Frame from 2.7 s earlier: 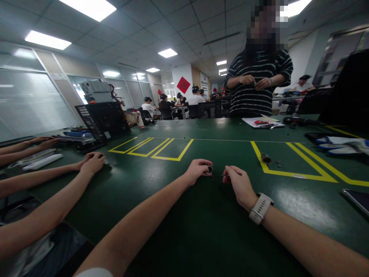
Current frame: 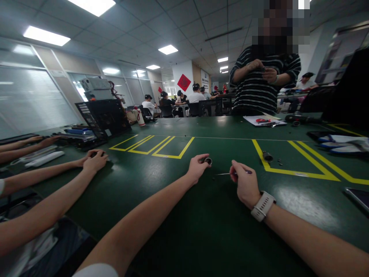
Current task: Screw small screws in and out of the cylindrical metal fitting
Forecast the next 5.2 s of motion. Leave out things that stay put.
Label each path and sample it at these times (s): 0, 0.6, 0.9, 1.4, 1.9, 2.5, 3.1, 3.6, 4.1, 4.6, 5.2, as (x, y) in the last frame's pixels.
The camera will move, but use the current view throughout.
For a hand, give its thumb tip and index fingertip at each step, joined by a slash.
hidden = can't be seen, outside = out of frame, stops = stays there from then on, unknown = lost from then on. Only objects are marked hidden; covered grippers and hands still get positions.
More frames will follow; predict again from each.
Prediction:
small purple-handled screwdriver: (232, 174) (230, 175) (231, 173) (226, 173) (224, 173) (224, 173) (225, 173) (237, 158) (237, 162) (231, 165) (232, 169)
left hand: (209, 166)/(210, 155) (211, 167)/(210, 158) (210, 166)/(210, 156) (210, 165)/(209, 158) (211, 164)/(212, 158) (210, 162)/(212, 159) (208, 167)/(209, 154) (214, 168)/(212, 160) (219, 171)/(214, 165) (216, 169)/(213, 167) (217, 171)/(214, 170)
right hand: (232, 161)/(230, 173) (228, 163)/(228, 175) (225, 164)/(229, 178) (221, 169)/(220, 178) (217, 172)/(215, 173) (217, 173)/(214, 174) (218, 172)/(217, 174) (233, 157)/(233, 156) (236, 155)/(238, 162) (226, 162)/(227, 163) (225, 166)/(226, 169)

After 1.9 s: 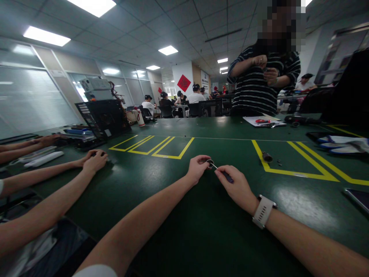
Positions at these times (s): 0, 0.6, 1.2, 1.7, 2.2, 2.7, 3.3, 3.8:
small purple-handled screwdriver: (224, 173) (224, 174) (225, 173) (236, 159) (237, 162) (231, 165) (232, 169) (230, 169)
left hand: (211, 164)/(211, 159) (210, 163)/(212, 159) (208, 167)/(209, 155) (214, 169)/(211, 161) (219, 171)/(214, 166) (215, 169)/(212, 168) stops
right hand: (217, 173)/(215, 174) (217, 173)/(214, 175) (218, 172)/(216, 174) (233, 157)/(233, 156) (236, 155)/(237, 162) (226, 163)/(227, 164) (225, 166)/(226, 170) (223, 167)/(223, 169)

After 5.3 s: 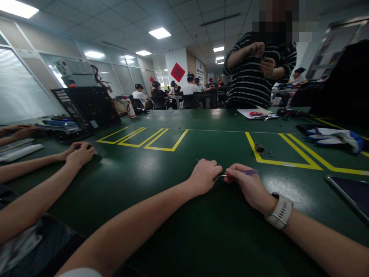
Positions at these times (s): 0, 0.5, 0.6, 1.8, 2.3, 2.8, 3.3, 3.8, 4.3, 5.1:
cylindrical metal fitting: (217, 176) (215, 173) (214, 173) (213, 171) (213, 170) (214, 172) (213, 171) (212, 170) (213, 172) (211, 169)
left hand: (219, 175)/(218, 177) (215, 174)/(217, 174) (215, 174)/(216, 173) (213, 173)/(215, 171) (216, 173)/(216, 172) (216, 174)/(217, 174) (216, 173)/(215, 173) (215, 173)/(215, 173) (214, 173)/(215, 174) (212, 170)/(214, 171)
right hand: (226, 169)/(227, 176) (228, 168)/(229, 174) (228, 168)/(229, 174) (228, 171)/(226, 177) (222, 174)/(219, 176) (226, 169)/(223, 172) (221, 174)/(219, 177) (225, 169)/(223, 172) stops

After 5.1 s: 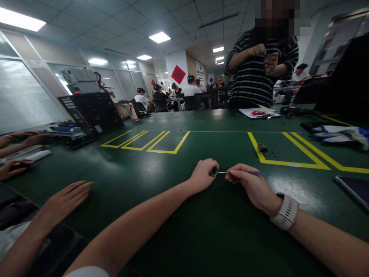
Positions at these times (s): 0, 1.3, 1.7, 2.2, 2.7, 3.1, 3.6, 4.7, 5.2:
small purple-handled screwdriver: (240, 173) (241, 177) (240, 179) (239, 178) (236, 175) (228, 177) (231, 176) (233, 172) (235, 172)
left hand: (215, 172)/(217, 173) (212, 174)/(213, 172) (214, 181)/(216, 179) (216, 184)/(218, 181) (211, 172)/(213, 168) (213, 171)/(215, 169) stops
right hand: (230, 170)/(228, 174) (229, 175)/(230, 182) (226, 176)/(227, 182) (227, 175)/(228, 182) (227, 174)/(220, 172) (221, 178)/(213, 171) (222, 175)/(216, 172) (226, 170)/(220, 168) (227, 170)/(221, 169)

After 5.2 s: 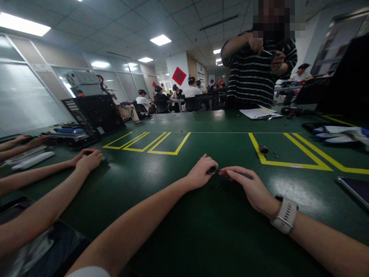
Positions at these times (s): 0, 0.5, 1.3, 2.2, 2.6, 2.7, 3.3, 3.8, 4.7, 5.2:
cylindrical metal fitting: (212, 170) (212, 171) (212, 170) (211, 168) (211, 166) (213, 168) (216, 173) (217, 176) (219, 174) (211, 167)
small purple-handled screwdriver: (235, 173) (235, 173) (238, 177) (235, 177) (236, 176) (236, 176) (241, 176) (245, 178) stops
left hand: (212, 173)/(217, 172) (214, 174)/(217, 173) (213, 173)/(217, 172) (215, 172)/(216, 168) (216, 172)/(216, 162) (221, 175)/(219, 166) (220, 178)/(222, 173) (221, 183)/(224, 177) (228, 182)/(227, 173) (218, 175)/(218, 162)
right hand: (227, 171)/(222, 170) (228, 170)/(223, 171) (231, 168)/(229, 180) (227, 170)/(227, 180) (227, 170)/(227, 180) (227, 171)/(227, 180) (231, 169)/(230, 179) (235, 167)/(239, 180) (235, 168)/(239, 180) (235, 167)/(239, 183)

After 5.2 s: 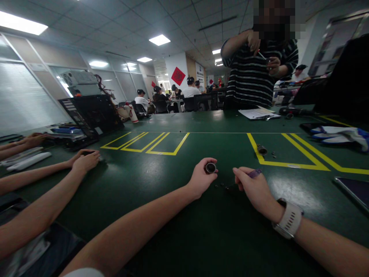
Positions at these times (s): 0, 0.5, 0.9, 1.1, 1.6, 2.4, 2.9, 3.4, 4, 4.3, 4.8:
small purple-handled screwdriver: (243, 179) (244, 177) (238, 178) (236, 180) (234, 181) (229, 187) (244, 180) (244, 183) (245, 175) (245, 181) (243, 182)
right hand: (233, 168)/(237, 184) (236, 167)/(235, 180) (227, 173)/(225, 178) (225, 176)/(223, 181) (224, 178)/(223, 182) (221, 185)/(218, 186) (235, 165)/(237, 182) (232, 169)/(237, 187) (235, 163)/(239, 177) (231, 170)/(233, 184) (229, 171)/(233, 187)

